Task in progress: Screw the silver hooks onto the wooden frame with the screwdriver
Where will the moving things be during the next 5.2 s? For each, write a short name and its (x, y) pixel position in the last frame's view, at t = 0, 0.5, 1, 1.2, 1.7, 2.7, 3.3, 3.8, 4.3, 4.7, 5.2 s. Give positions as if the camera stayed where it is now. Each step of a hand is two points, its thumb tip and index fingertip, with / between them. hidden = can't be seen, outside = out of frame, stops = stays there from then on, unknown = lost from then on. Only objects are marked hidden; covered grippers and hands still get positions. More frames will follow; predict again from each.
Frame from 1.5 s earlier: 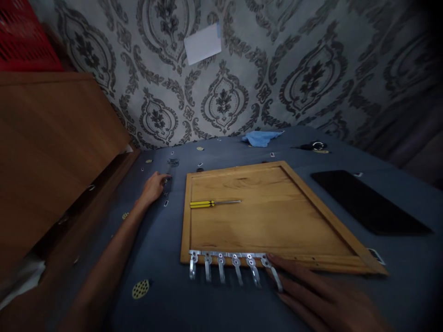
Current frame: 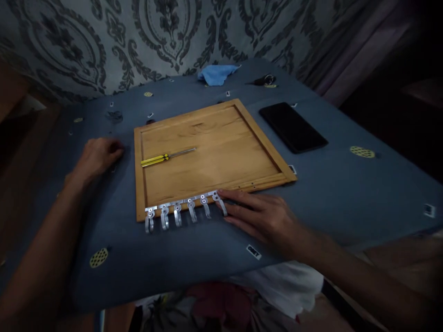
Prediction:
left hand: (123, 149)/(123, 149) (123, 148)/(124, 148) (118, 148)/(123, 147) (116, 146)/(119, 145) (158, 152)/(158, 148) (218, 186)/(229, 177) (222, 187)/(233, 178) (223, 190)/(232, 180) (219, 186)/(228, 177) (219, 192)/(222, 191) (216, 191)/(219, 194)

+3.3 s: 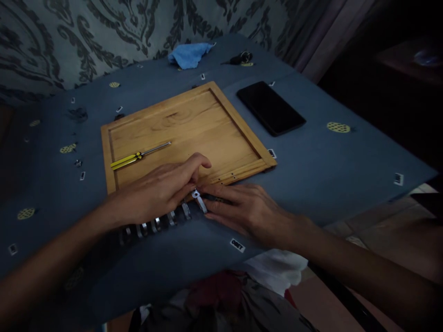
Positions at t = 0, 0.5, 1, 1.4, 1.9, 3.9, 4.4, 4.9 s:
left hand: (197, 184)/(209, 172) (198, 186)/(209, 173) (195, 182)/(204, 171) (195, 188)/(198, 187) (193, 187)/(197, 190) (77, 163)/(76, 160) (87, 164)/(86, 160) (82, 160)/(78, 159)

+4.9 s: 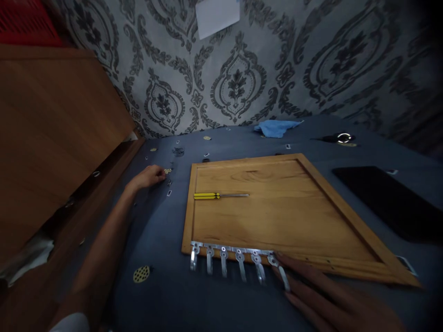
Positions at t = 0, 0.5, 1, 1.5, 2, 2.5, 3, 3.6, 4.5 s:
small metal screw: hidden hidden (266, 251) (276, 259) (277, 259) (283, 258) hidden hidden hidden
left hand: (168, 180)/(166, 178) (186, 182)/(183, 181) (265, 246)/(259, 251) (274, 256)/(266, 265) (276, 258)/(266, 266) (281, 254)/(269, 257) (282, 254)/(278, 263) (277, 254)/(273, 263) (275, 262)/(277, 257)
right hand: (301, 296)/(269, 271) (293, 293)/(276, 282) (291, 292)/(274, 280) (292, 292)/(276, 280) (293, 293)/(277, 282) (293, 293)/(279, 282) (293, 293)/(281, 287) (294, 293)/(284, 287) (293, 291)/(281, 283)

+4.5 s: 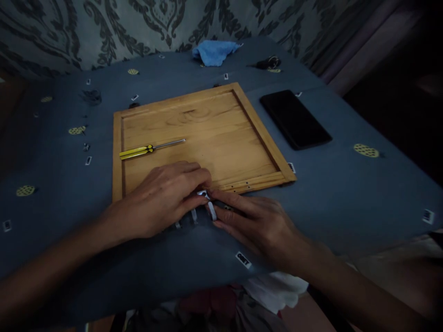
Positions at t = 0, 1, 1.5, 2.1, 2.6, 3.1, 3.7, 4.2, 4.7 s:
yellow and black screwdriver: (150, 148) (149, 148) (144, 134) (192, 157) (191, 158) (192, 159) (199, 166) (205, 165) (201, 161)
left hand: (206, 196)/(209, 191) (132, 151)/(132, 151) (135, 130)/(131, 126) (222, 156)/(207, 161) (217, 158)/(211, 155) (217, 163)/(212, 161) (218, 171)/(226, 157) (201, 165)/(237, 148) (199, 164)/(217, 125)

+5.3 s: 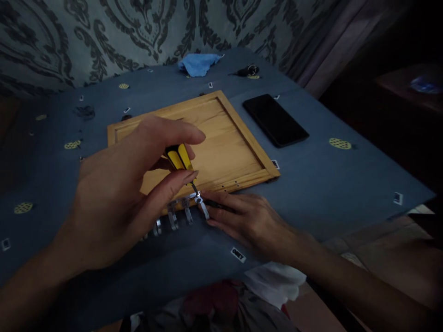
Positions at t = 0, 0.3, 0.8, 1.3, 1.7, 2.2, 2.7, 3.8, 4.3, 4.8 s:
yellow and black screwdriver: (184, 164) (184, 166) (183, 168) (189, 172) (186, 175) (187, 176) (187, 176) hidden (187, 167) (183, 172)

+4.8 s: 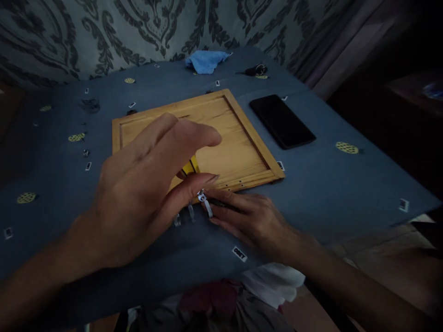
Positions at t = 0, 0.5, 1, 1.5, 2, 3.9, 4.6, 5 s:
yellow and black screwdriver: (191, 168) (204, 162) (203, 160) (197, 156) (192, 155) (143, 129) (198, 178) (197, 182)
left hand: (206, 170)/(218, 147) (204, 170)/(221, 141) (197, 164)/(226, 124) (200, 163)/(225, 131) (189, 159)/(218, 127) (168, 132)/(216, 126) (204, 193)/(212, 200) (195, 193)/(206, 200)
right hand: (213, 215)/(205, 211) (212, 216)/(206, 212) (213, 216)/(205, 211) (212, 215)/(205, 212) (212, 216)/(205, 212) (213, 216)/(204, 209) (211, 216)/(209, 216) (213, 216)/(212, 218)

